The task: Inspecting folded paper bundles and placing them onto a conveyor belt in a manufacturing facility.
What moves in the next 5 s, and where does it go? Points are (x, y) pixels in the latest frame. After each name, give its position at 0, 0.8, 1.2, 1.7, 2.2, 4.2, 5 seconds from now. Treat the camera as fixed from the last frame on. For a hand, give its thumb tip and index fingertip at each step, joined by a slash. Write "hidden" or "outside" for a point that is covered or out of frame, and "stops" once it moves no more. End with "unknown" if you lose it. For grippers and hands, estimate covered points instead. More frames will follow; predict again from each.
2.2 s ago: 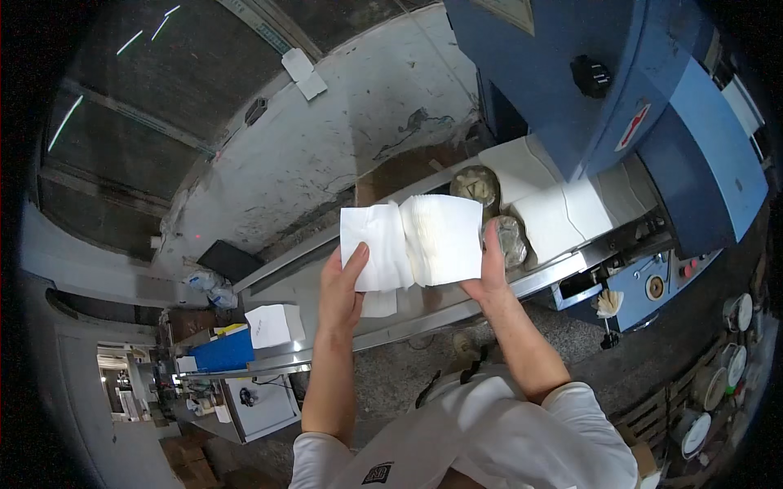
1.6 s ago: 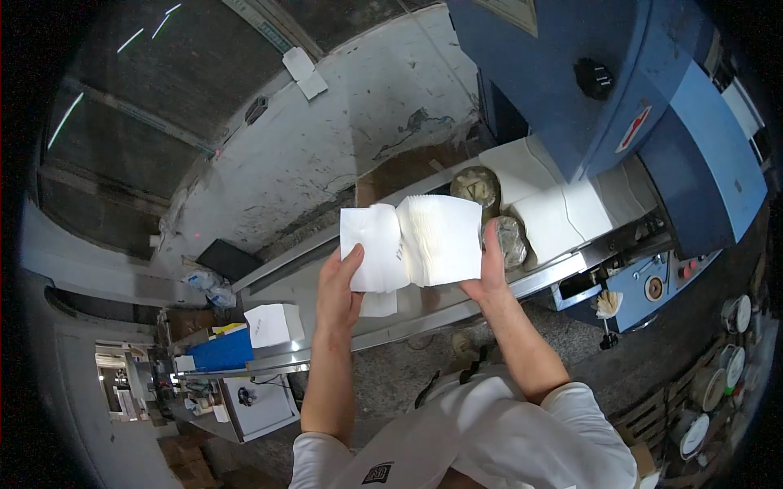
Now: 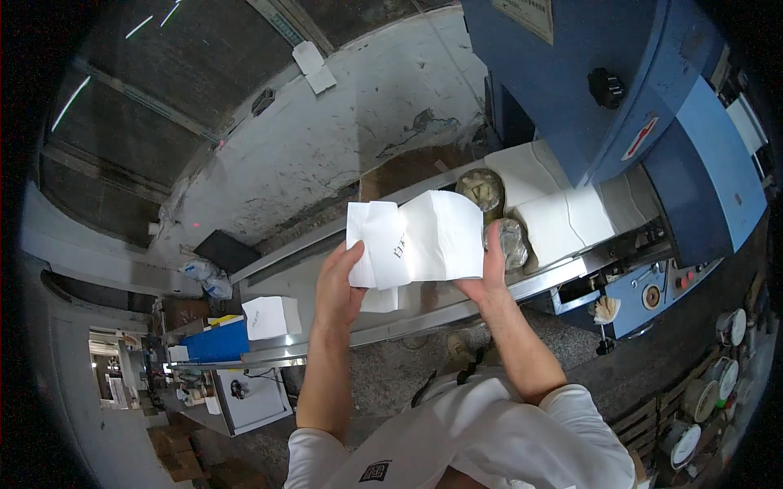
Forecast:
thick bundle of white folded napkins: (416, 240) (416, 239) (415, 240) (432, 247) (422, 258) (411, 240) (421, 201)
left hand: (361, 244)/(374, 233) (358, 247)/(372, 233) (354, 247)/(371, 234) (378, 243)/(391, 235) (424, 256)/(421, 251) (392, 242)/(385, 231) (394, 219)/(412, 205)

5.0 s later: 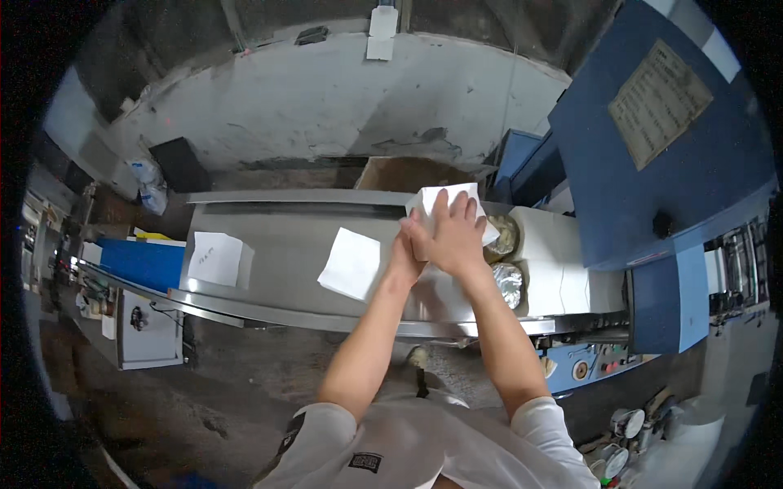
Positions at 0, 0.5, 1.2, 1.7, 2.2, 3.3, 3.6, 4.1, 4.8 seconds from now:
thick bundle of white folded napkins: (450, 214) (438, 227) (437, 238) stops
left hand: (414, 217)/(431, 212) (409, 221)/(417, 221) (406, 268)/(388, 243) (316, 392)/(318, 380) (193, 411)/(196, 404) (120, 353)/(124, 353) (98, 329)/(102, 329) (102, 328)/(105, 331) (99, 320)/(103, 323)
right hand: (412, 227)/(455, 194) (393, 238)/(432, 215) (439, 279)/(454, 245) (319, 369)/(315, 354) (202, 406)/(203, 398) (115, 327)/(119, 325) (108, 301)/(112, 297) (98, 258)/(102, 262) (104, 259)/(113, 257)

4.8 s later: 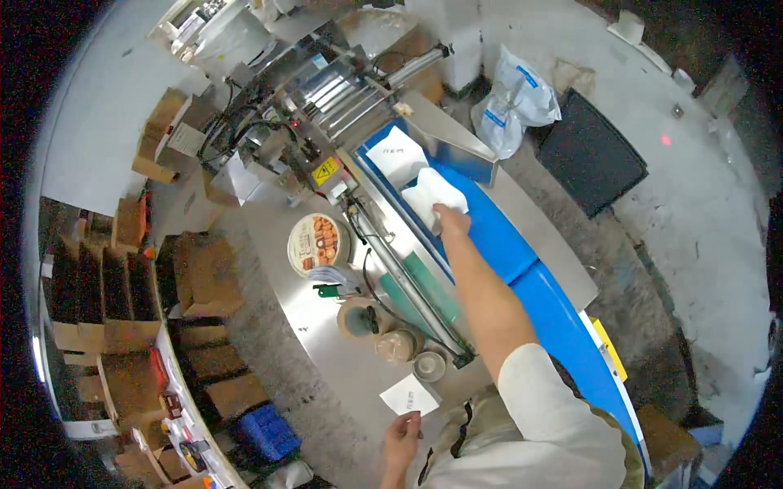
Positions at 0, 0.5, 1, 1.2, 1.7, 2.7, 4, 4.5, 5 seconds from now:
bundle of white printed napkins: (434, 198) (429, 198) (459, 191) (457, 240) (448, 452) (534, 468) (582, 483) (596, 470) (581, 460)
left hand: (419, 418)/(422, 417) (411, 419)/(414, 417) (407, 409)/(408, 403) (427, 369)/(403, 341) (444, 435)/(437, 387) (494, 463)/(480, 392) outside/(594, 467) (590, 486)/(597, 444) (566, 465)/(572, 441)
right hand: (434, 208)/(451, 215) (434, 207)/(452, 218) (473, 198)/(473, 199) (491, 248)/(482, 236) (475, 448)/(513, 399) (563, 451)/(588, 394) (610, 416)/(588, 384) (614, 403)/(595, 384) (590, 405)/(586, 388)

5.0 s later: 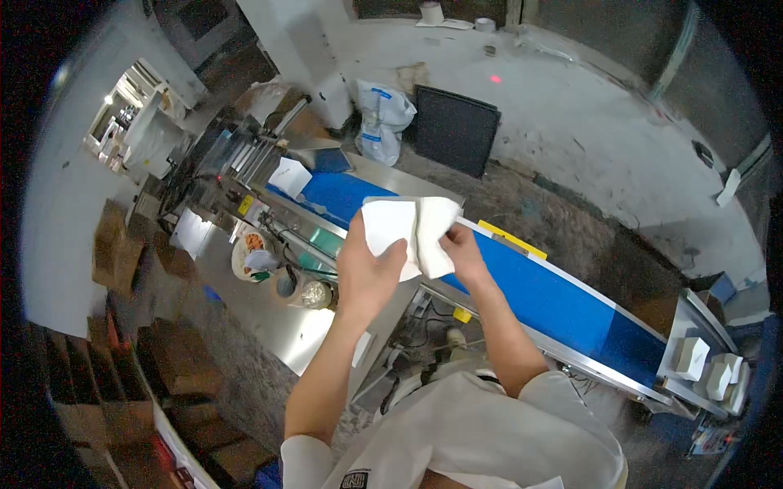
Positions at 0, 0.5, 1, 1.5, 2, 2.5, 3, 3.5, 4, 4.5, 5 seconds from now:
bundle of white printed napkins: (416, 235) (407, 237) (405, 238) (403, 240) (407, 245) (404, 249) (412, 253) (400, 274) (369, 305) (354, 319) (366, 316)
small stack of white napkins: hidden hidden hidden hidden hidden hidden (319, 264) (280, 344) (301, 362) stops
left hand: (405, 243)/(383, 214) (392, 241)/(370, 213) (377, 240)/(359, 216) (374, 242)/(359, 218) (360, 247)/(347, 226) (344, 249)/(334, 231) (305, 269)/(304, 256) (274, 356)/(280, 349) (296, 372)/(292, 377) (324, 318)/(338, 311) (329, 306)/(355, 289)
right hand: (438, 228)/(433, 224) (430, 233)/(416, 226) (435, 237)/(417, 231) (440, 237)/(420, 232) (439, 240)/(422, 236) (443, 231)/(419, 228) (434, 243)/(416, 237) (418, 261)/(406, 252) (378, 292)/(376, 286) (349, 310)/(354, 307) (365, 319)/(365, 300)

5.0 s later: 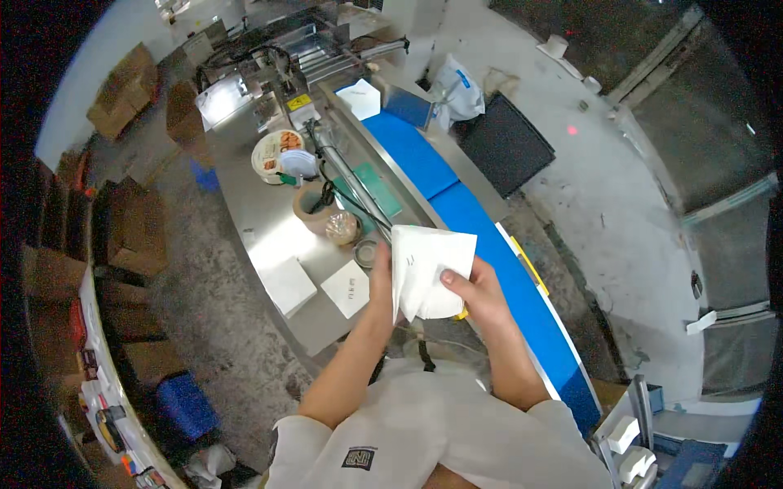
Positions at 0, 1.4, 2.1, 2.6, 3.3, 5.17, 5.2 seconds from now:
bundle of white printed napkins: (432, 271) (404, 274) (402, 275) (399, 282) (435, 314) (621, 417) (621, 416)
left hand: (390, 243)/(422, 240) (380, 254)/(414, 240) (375, 257)/(408, 240) (376, 261)/(410, 247) (420, 294)/(452, 285) (628, 399)/(629, 412) (629, 398)/(630, 410)
right hand: (445, 275)/(442, 255) (447, 277)/(442, 259) (445, 278)/(439, 259) (441, 286)/(436, 268) (480, 324)/(472, 311) (626, 443)/(625, 434) (627, 442)/(625, 433)

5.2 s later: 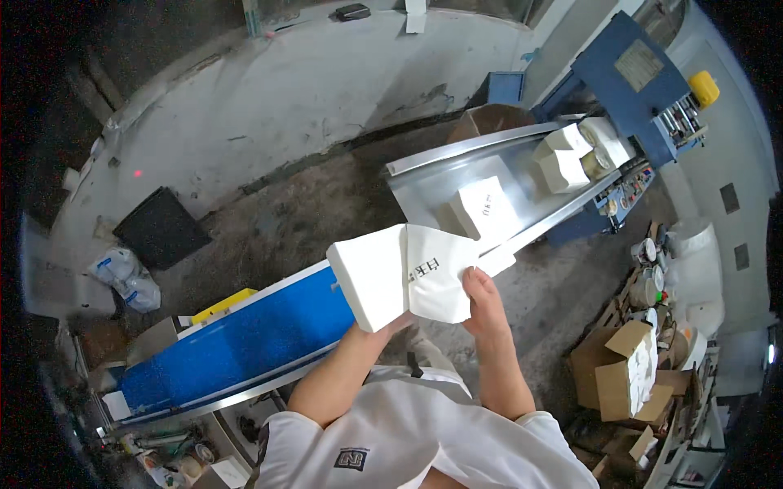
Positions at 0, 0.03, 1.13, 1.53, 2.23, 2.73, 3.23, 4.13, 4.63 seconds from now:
bundle of white printed napkins: (405, 275) (404, 274) (422, 242) (452, 235) (444, 229) (436, 206) (439, 209) (421, 214) (400, 245)
loose white napkin: hidden hidden hidden hidden hidden (427, 218) (434, 219) (538, 100) hidden
left hand: (380, 254)/(414, 243) (377, 252)/(411, 241) (390, 229)/(410, 222) (430, 200)/(433, 214) (441, 226)/(435, 218) (421, 221)/(417, 209) (406, 222)/(410, 213) (404, 213)/(404, 208) (384, 246)/(382, 244)
right hand: (469, 271)/(451, 264) (468, 269)/(450, 262) (478, 231)/(460, 228) (472, 236)/(462, 224) (481, 233)/(487, 211) (456, 251)/(462, 224) (462, 251)/(462, 225) (563, 119)/(558, 118) (418, 242)/(407, 239)

